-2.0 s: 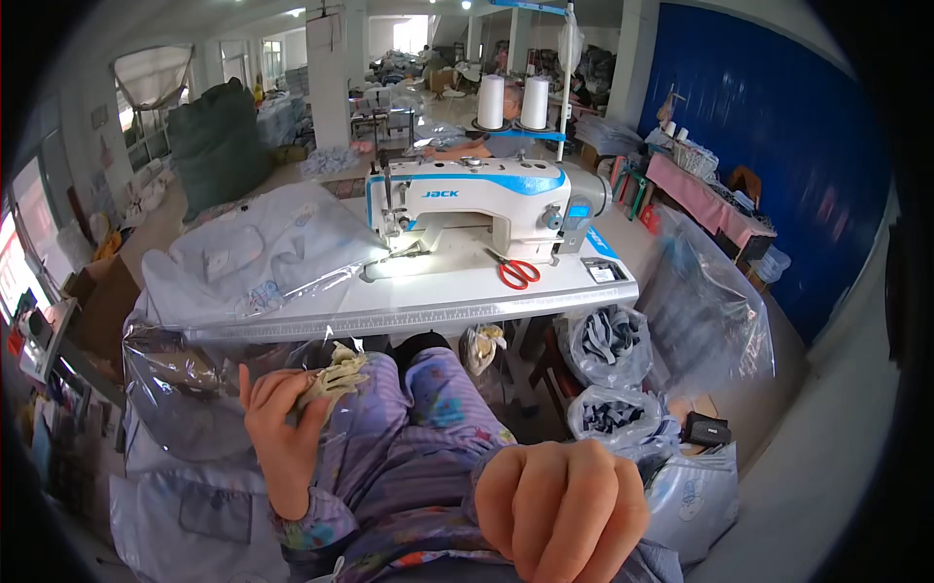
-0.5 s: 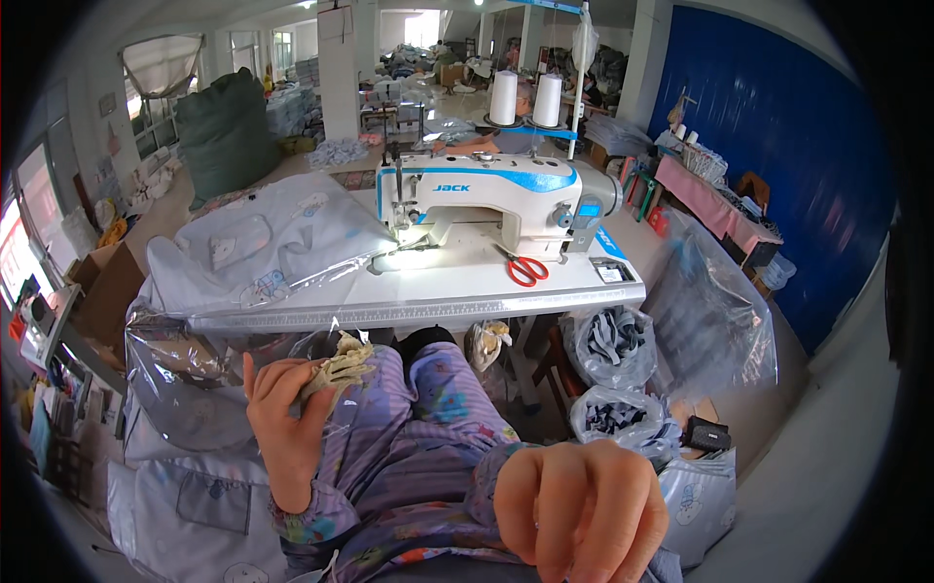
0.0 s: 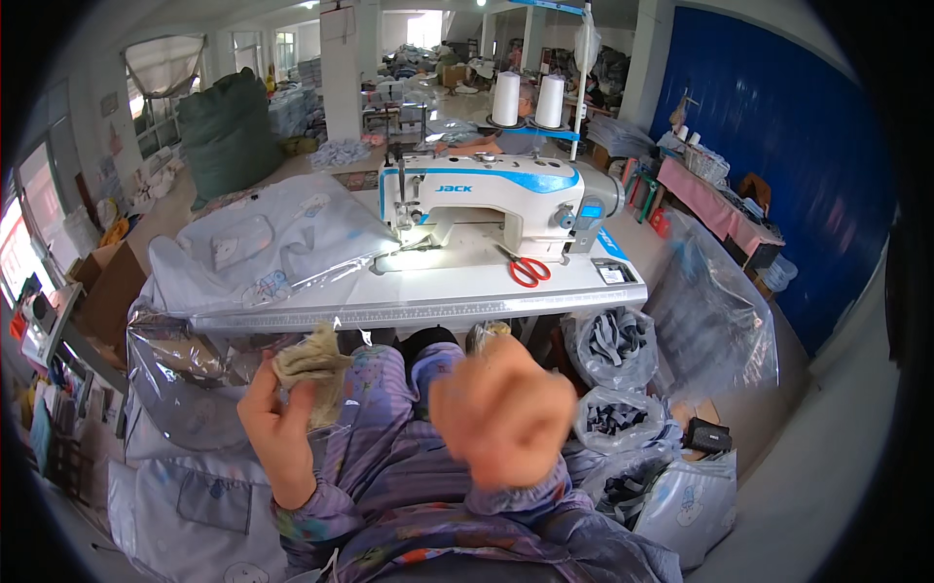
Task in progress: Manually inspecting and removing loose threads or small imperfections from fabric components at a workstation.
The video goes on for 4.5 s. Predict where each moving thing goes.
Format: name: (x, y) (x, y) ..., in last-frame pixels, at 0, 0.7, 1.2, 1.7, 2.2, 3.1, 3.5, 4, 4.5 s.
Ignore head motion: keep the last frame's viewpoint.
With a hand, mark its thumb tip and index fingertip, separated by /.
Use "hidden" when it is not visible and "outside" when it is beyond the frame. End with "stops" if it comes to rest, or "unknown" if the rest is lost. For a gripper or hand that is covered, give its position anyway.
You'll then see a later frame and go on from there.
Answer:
folded greenish flatbread: (314, 372) (339, 354) (353, 348) (335, 346) (340, 352) (350, 354) (344, 362) (323, 356) (327, 354)
small greenish flatbread piece: hidden hidden hidden hidden hidden hidden (435, 301) (448, 567) hidden
left hand: (313, 385)/(303, 363) (330, 358)/(331, 338) (349, 367)/(343, 353) (332, 366)/(322, 352) (335, 367)/(328, 360) (347, 377)/(329, 368) (341, 379)/(326, 373) (320, 379)/(300, 372) (323, 374)/(310, 366)
right hand: (465, 465)/(467, 455) (356, 370)/(351, 348) (366, 358)/(362, 335) (369, 366)/(357, 343) (366, 364)/(356, 352) (394, 326)/(395, 317) (456, 293)/(457, 280) (492, 564)/(496, 528) outside

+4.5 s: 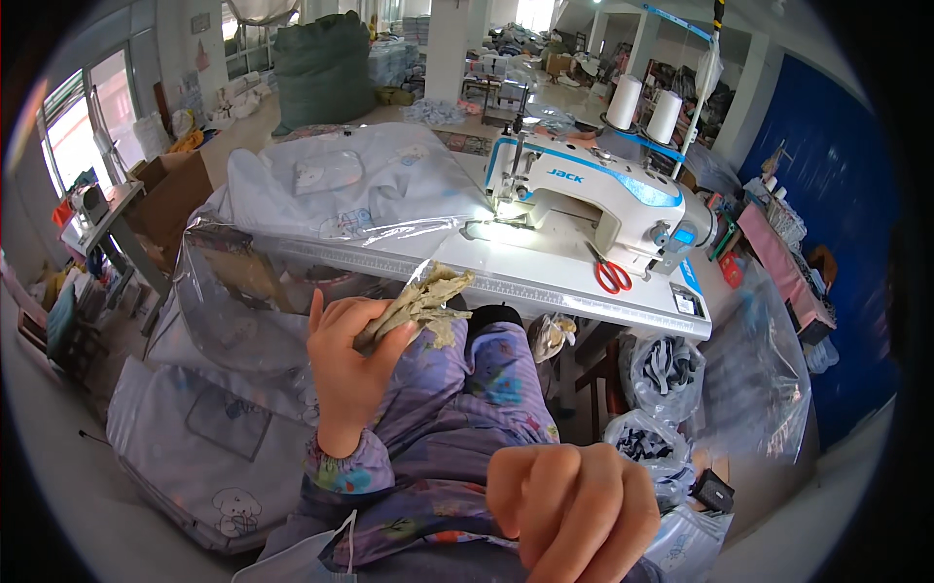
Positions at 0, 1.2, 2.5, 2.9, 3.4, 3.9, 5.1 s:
small greenish flatbread piece: hidden (544, 557) (522, 575) hidden hidden hidden hidden
right hand: outside (540, 563)/(546, 542) outside stops

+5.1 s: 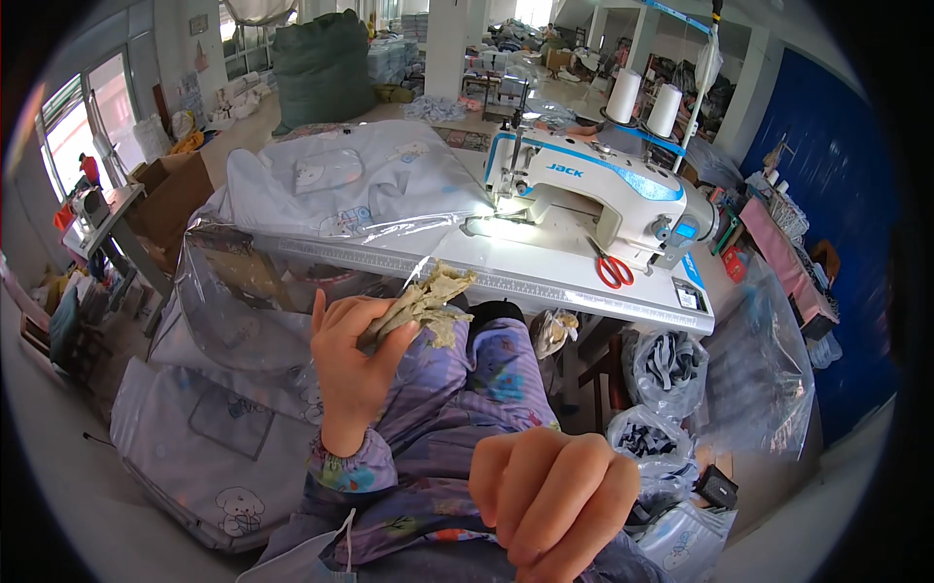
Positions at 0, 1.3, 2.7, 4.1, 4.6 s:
folded greenish flatbread: (420, 305) (421, 306) (417, 301) (405, 305) (406, 291)
left hand: (411, 326)/(397, 311) (411, 326)/(398, 312) (408, 322)/(390, 308) (397, 309)/(396, 309) (399, 314)/(392, 303)
right hand: outside outside (593, 451)/(606, 448) (472, 302)/(479, 291) (512, 396)/(514, 385)

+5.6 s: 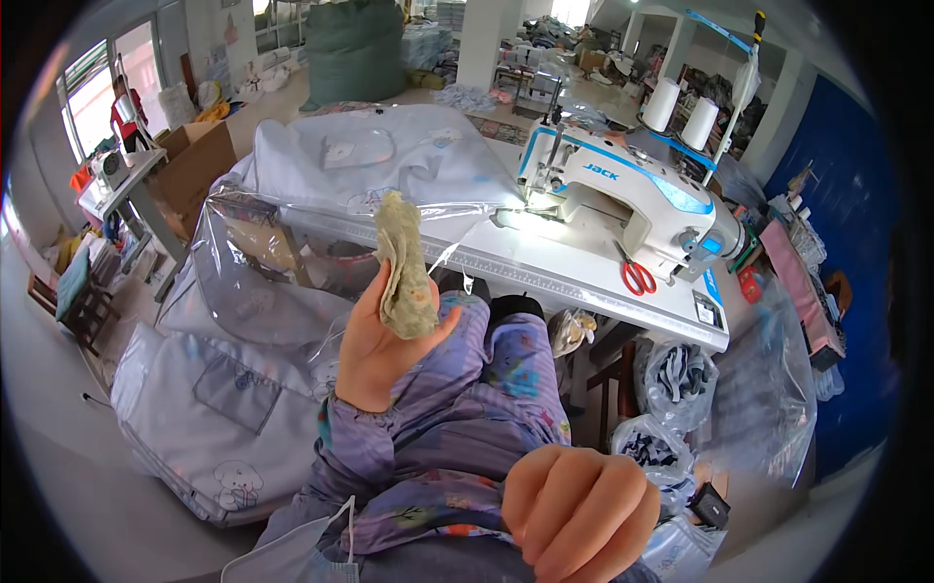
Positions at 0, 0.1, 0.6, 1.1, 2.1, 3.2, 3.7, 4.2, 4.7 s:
folded greenish flatbread: (404, 270) (402, 268) (407, 269) (453, 286) (458, 297) (402, 273) (407, 275) stops
wide greenish flatbread piece: hidden hidden hidden hidden hidden (541, 364) (537, 574) (562, 553) (584, 532)
left hand: (383, 264)/(406, 258) (384, 265)/(405, 256) (383, 265)/(404, 257) (438, 308)/(431, 296) (450, 320)/(438, 298) (394, 282)/(398, 268) (400, 285)/(401, 272) stops
right hand: outside outside outside (515, 308)/(526, 278) (495, 317)/(497, 303) (558, 363)/(574, 347) outside outside (590, 517)/(579, 506)

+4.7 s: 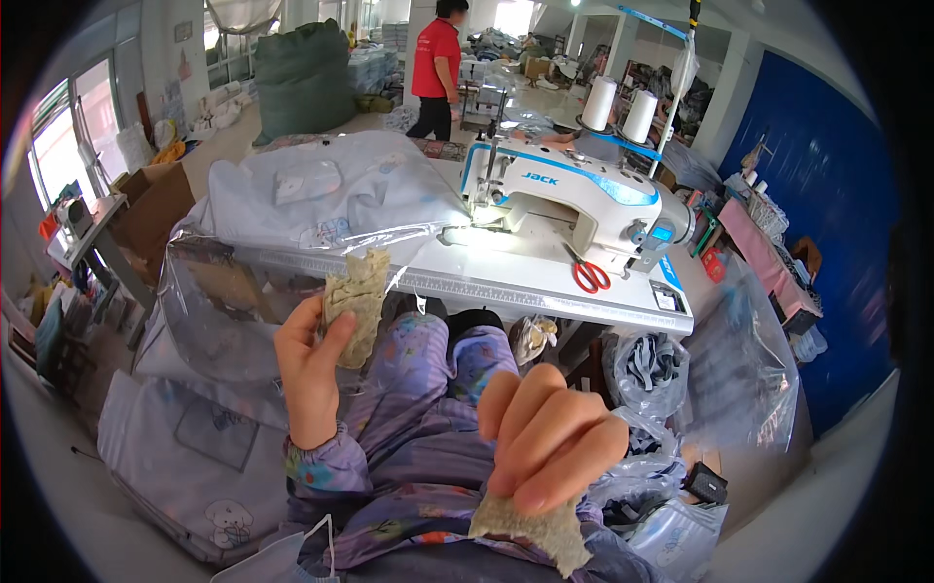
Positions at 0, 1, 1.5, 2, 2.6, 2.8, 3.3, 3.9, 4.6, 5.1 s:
wide greenish flatbread piece: (531, 528) (517, 559) (515, 561) (567, 570) (578, 570) (582, 571) hidden hidden (606, 548) (614, 567)
right hand: (535, 513)/(523, 503) (537, 549)/(509, 546) (564, 580)/(529, 574) (575, 571)/(545, 560) (593, 571)/(560, 560) (590, 573)/(559, 562) outside/(572, 582) outside (618, 528)/(594, 521) (629, 568)/(604, 561)

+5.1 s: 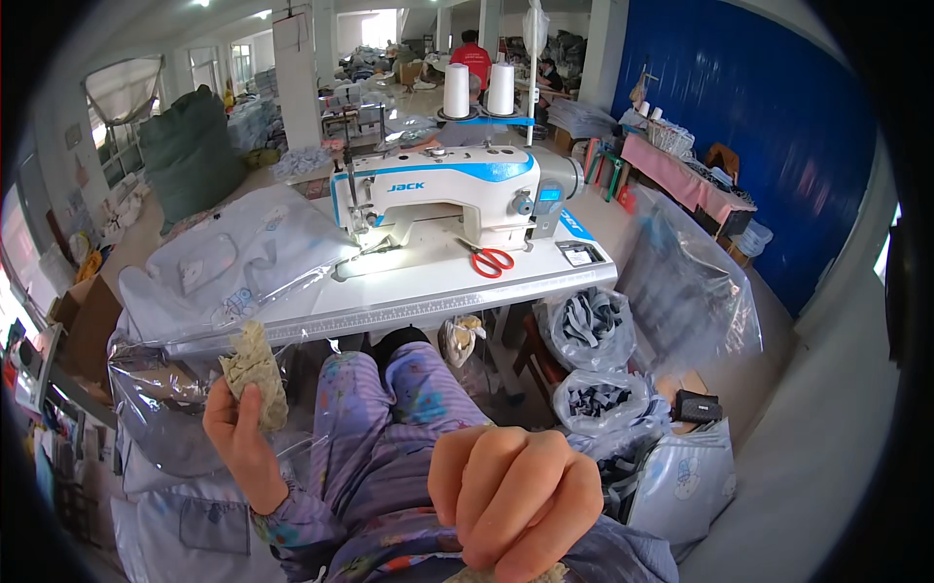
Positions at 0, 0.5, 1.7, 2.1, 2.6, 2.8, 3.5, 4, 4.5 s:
wide greenish flatbread piece: (508, 577) hidden (534, 574) (535, 562) (536, 546) (537, 540) hidden hidden hidden
right hand: (527, 577)/(495, 572) outside (580, 576)/(544, 575) outside outside (540, 519)/(530, 510) outside outside outside

